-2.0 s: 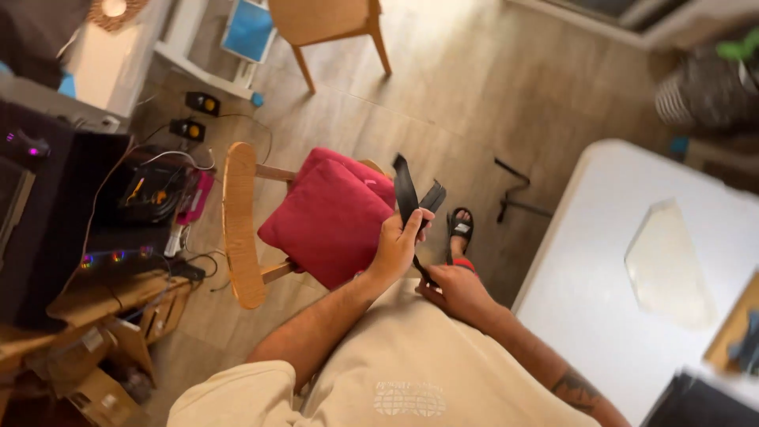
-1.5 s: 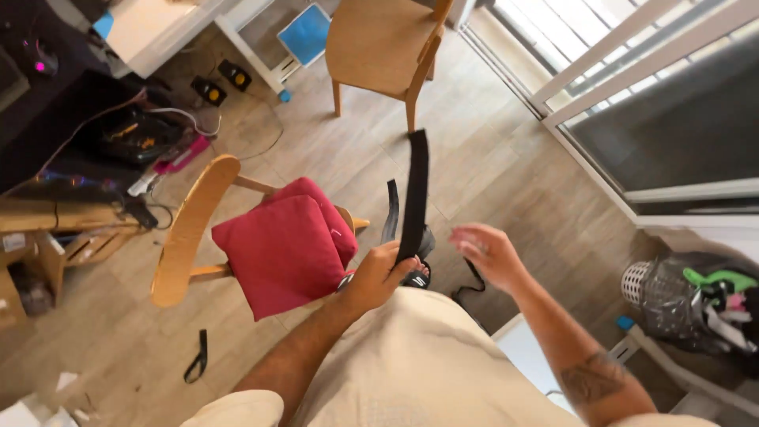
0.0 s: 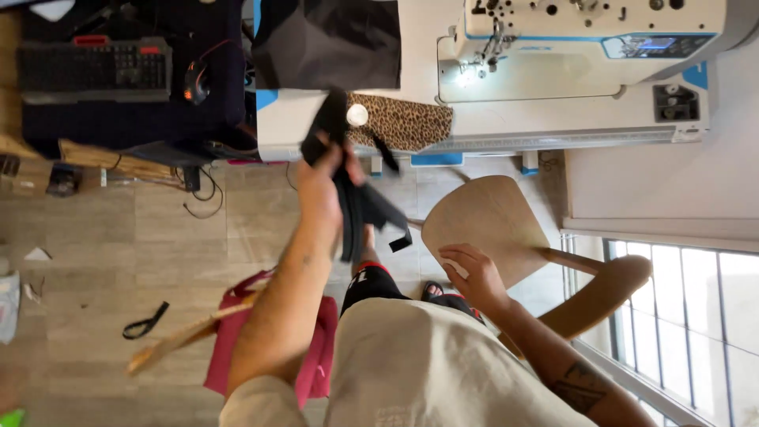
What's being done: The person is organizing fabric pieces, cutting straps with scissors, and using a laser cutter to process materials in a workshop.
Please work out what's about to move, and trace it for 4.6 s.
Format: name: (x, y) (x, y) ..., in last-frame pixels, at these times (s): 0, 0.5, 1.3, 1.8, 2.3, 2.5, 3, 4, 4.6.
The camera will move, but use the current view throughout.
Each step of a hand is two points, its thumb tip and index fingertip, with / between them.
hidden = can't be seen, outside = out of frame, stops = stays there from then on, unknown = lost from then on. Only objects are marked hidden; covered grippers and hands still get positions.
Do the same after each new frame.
bunch of black straps: (342, 172) outside (291, 75) (350, 15) (363, 32) (363, 32) hidden hidden hidden
left hand: (340, 143)/(342, 147) outside (263, 16)/(267, 22) (330, 36)/(324, 5) (333, 304)/(323, 296) (349, 375)/(338, 370) outside outside outside
right hand: (446, 265)/(441, 256) (347, 143)/(348, 127) (331, 28)/(337, 19) (389, 170)/(390, 161) (393, 209)/(385, 202) (347, 228)/(339, 224) outside outside outside

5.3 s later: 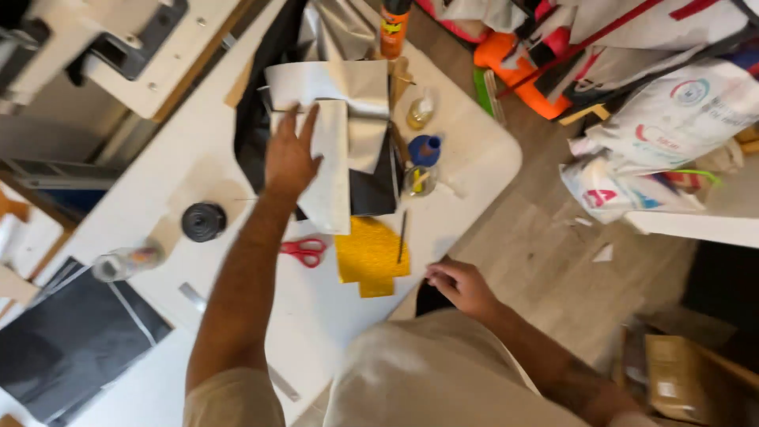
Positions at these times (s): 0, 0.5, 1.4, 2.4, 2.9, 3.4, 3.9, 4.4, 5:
black and silver fabric sheet: (320, 119) (338, 136) (318, 162) (291, 196) (287, 199) (306, 186) (303, 196) (293, 202) (293, 202)
small open glass jar with yellow contents: (419, 181) (419, 181) (419, 181) (419, 181) (419, 181) (419, 181) (422, 185) (403, 207) (319, 244)
left hand: (318, 155)/(313, 104) (347, 69)/outside (325, 182)/(327, 185) (337, 262)/(325, 254) (325, 262)/(318, 260) (343, 253)/(340, 253) (311, 260)/(289, 249) (312, 318)/(299, 307) (383, 398)/(372, 393)
right hand: (435, 279)/(426, 272) (515, 186)/(505, 186) (365, 127)/(371, 91) (328, 195)/(328, 193) (340, 211)/(326, 187) (417, 259)/(405, 252) (428, 203)/(414, 170) (399, 227)/(373, 201) (326, 266)/(294, 257)

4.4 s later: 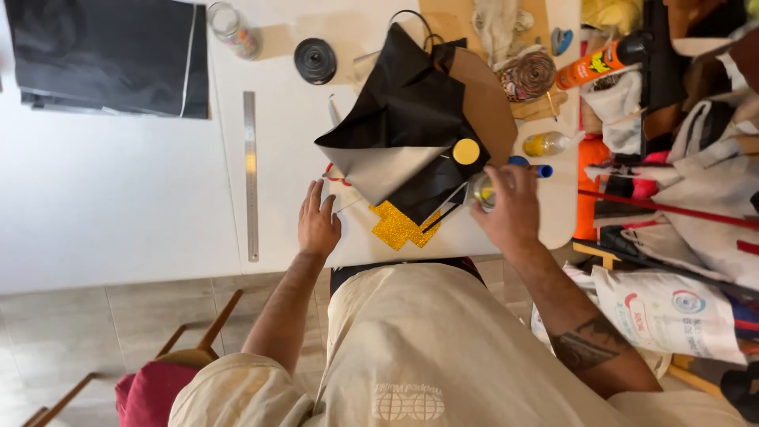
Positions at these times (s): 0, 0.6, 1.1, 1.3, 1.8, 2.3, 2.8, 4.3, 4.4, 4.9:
small open glass jar with yellow contents: (483, 192) (382, 165) (374, 171) (382, 167) (382, 167) (382, 167) (382, 167) (375, 169) (371, 171) (345, 250)
left hand: (333, 215)/(333, 198) (333, 317)/(328, 308) (390, 382)/(383, 373) (391, 390)/(383, 383) (381, 408)/(376, 401) (344, 418)/(339, 411) (337, 331)/(333, 318) (317, 379)/(309, 372) (324, 379)/(316, 371) (299, 417)/(293, 407)
right hand: (478, 203)/(487, 168) (383, 185)/(369, 157) (376, 207)/(357, 181) (383, 279)/(361, 276) (400, 291)/(383, 285) (391, 322)/(374, 314) (373, 209)/(366, 177) (376, 179)/(368, 151) (373, 179)/(367, 145) (301, 329)/(284, 316)

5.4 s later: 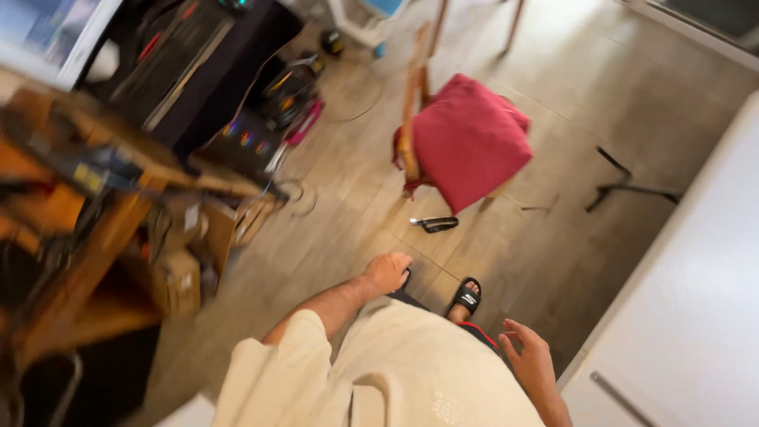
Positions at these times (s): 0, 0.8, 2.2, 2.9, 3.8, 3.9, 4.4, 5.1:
left hand: (408, 272)/(407, 266) (405, 316)/(406, 307) (473, 275)/(475, 271) (512, 298)/(530, 305) (624, 373)/(624, 382) (627, 372)/(623, 379) (658, 350)/(653, 345) (633, 415)/(631, 413)
right hand: (503, 337)/(504, 324) (519, 275)/(511, 262) (530, 245)/(526, 241) (574, 331)/(591, 316) (647, 426)/(653, 419) (656, 423)/(660, 420) (638, 374)/(639, 372) outside

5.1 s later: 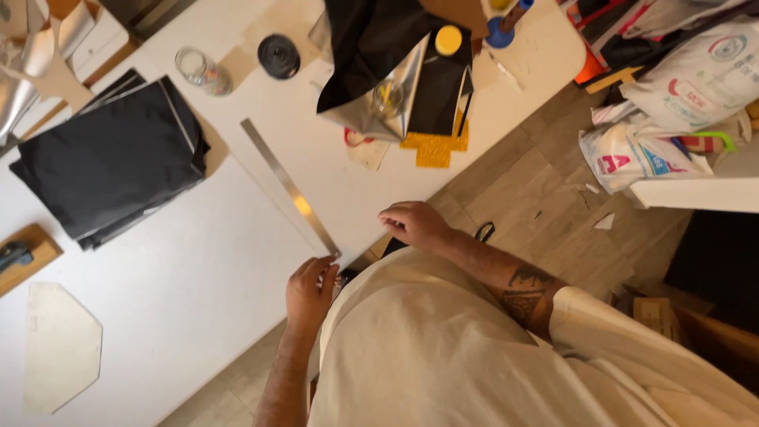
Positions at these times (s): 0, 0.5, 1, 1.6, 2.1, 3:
black and silver fabric sheet: (374, 65) (374, 65) (342, 65) (318, 100) stops
small open glass jar with yellow contents: (387, 96) (387, 96) (382, 111) (347, 129) stops
brown leather panel: (460, 12) (460, 12) (460, 12) (460, 12) outside (422, 0)
folded black fabric piece: (441, 93) (441, 93) (411, 94) stops
round yellow lid: (448, 40) (448, 40) (431, 103) hidden hidden hidden
left hand: (338, 265)/(336, 260) (395, 131)/(382, 98) (388, 127)/(376, 96) (358, 144)/(342, 115) (358, 142)/(344, 113) (362, 147)/(345, 117)
right hand: (386, 225)/(379, 220) (449, 45)/(469, 14) (389, 105)/(386, 80) (451, 39)/(477, 23) (445, 36)/(453, 36) (451, 24)/(467, 27)

